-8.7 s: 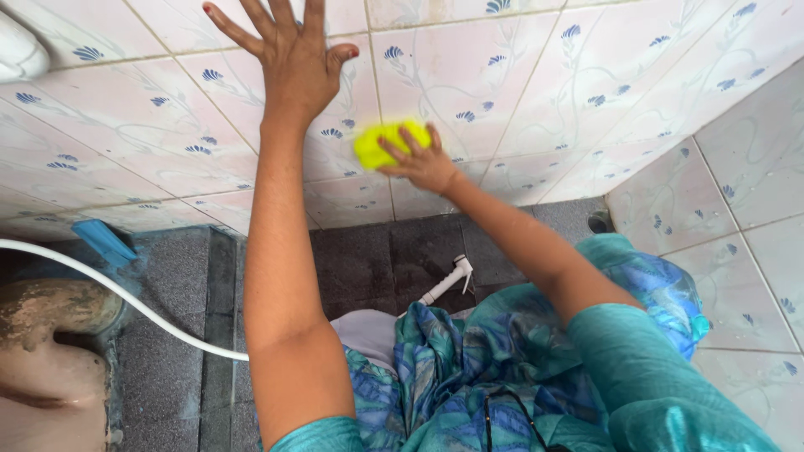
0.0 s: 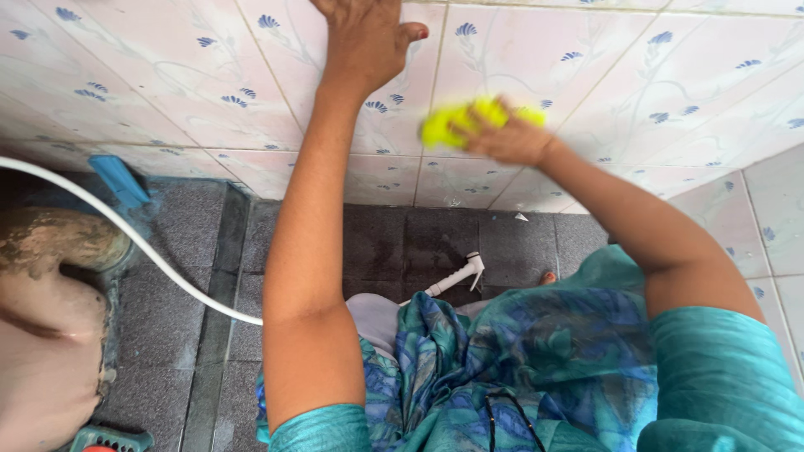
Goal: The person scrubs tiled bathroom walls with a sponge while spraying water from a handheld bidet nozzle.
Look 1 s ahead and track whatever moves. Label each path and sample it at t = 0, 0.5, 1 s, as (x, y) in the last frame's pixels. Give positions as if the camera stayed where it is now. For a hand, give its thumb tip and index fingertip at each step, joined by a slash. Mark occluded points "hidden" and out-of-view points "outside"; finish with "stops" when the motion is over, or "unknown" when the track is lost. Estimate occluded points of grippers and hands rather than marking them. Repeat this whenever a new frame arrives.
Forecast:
yellow-green scrub sponge: (477, 123) (559, 6) (675, 46)
right hand: (480, 142)/(451, 140) (529, 60)/(524, 44) (645, 67)/(659, 41)

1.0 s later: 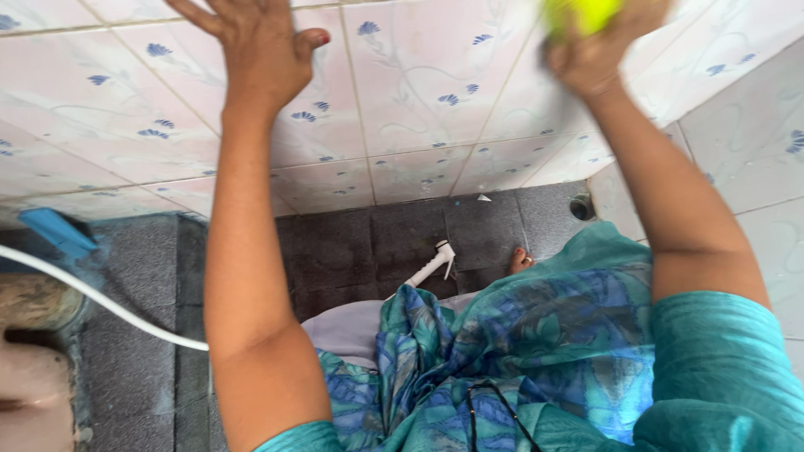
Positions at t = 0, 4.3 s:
yellow-green scrub sponge: (583, 15) (177, 10)
left hand: (326, 28)/outside (257, 30)/outside
right hand: (560, 39)/(565, 12) outside

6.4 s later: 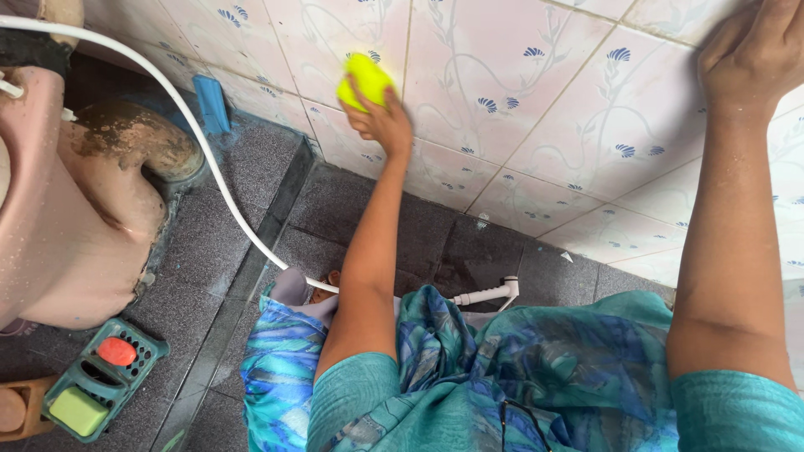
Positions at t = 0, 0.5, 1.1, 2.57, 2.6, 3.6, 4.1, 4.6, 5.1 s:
yellow-green scrub sponge: (364, 82) (519, 120) (394, 18) outside outside outside (448, 50) (359, 14) (392, 54)
left hand: (392, 91)/(353, 79) (520, 134)/(555, 109) (444, 9)/outside unknown
right hand: (769, 21)/outside (762, 18)/outside (751, 13)/outside (675, 10)/outside (675, 11)/outside (683, 14)/outside (687, 15)/outside (681, 15)/outside (686, 22)/outside

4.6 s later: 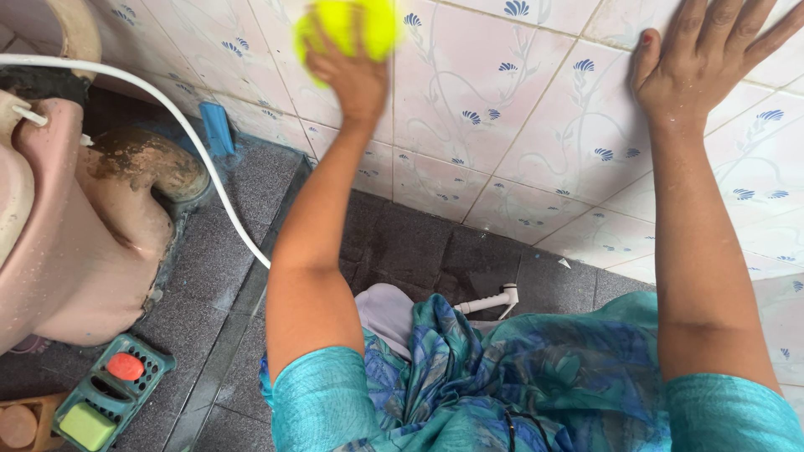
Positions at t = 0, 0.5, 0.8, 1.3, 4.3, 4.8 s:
yellow-green scrub sponge: (348, 34) (383, 69) (306, 30) (450, 83) hidden (632, 76)
left hand: (389, 55)/(361, 13) (385, 96)/(421, 84) (343, 35)/(298, 6) (446, 102)/(489, 108) unknown
right hand: (652, 26)/outside (658, 32)/outside (663, 35)/outside (660, 42)/outside unknown

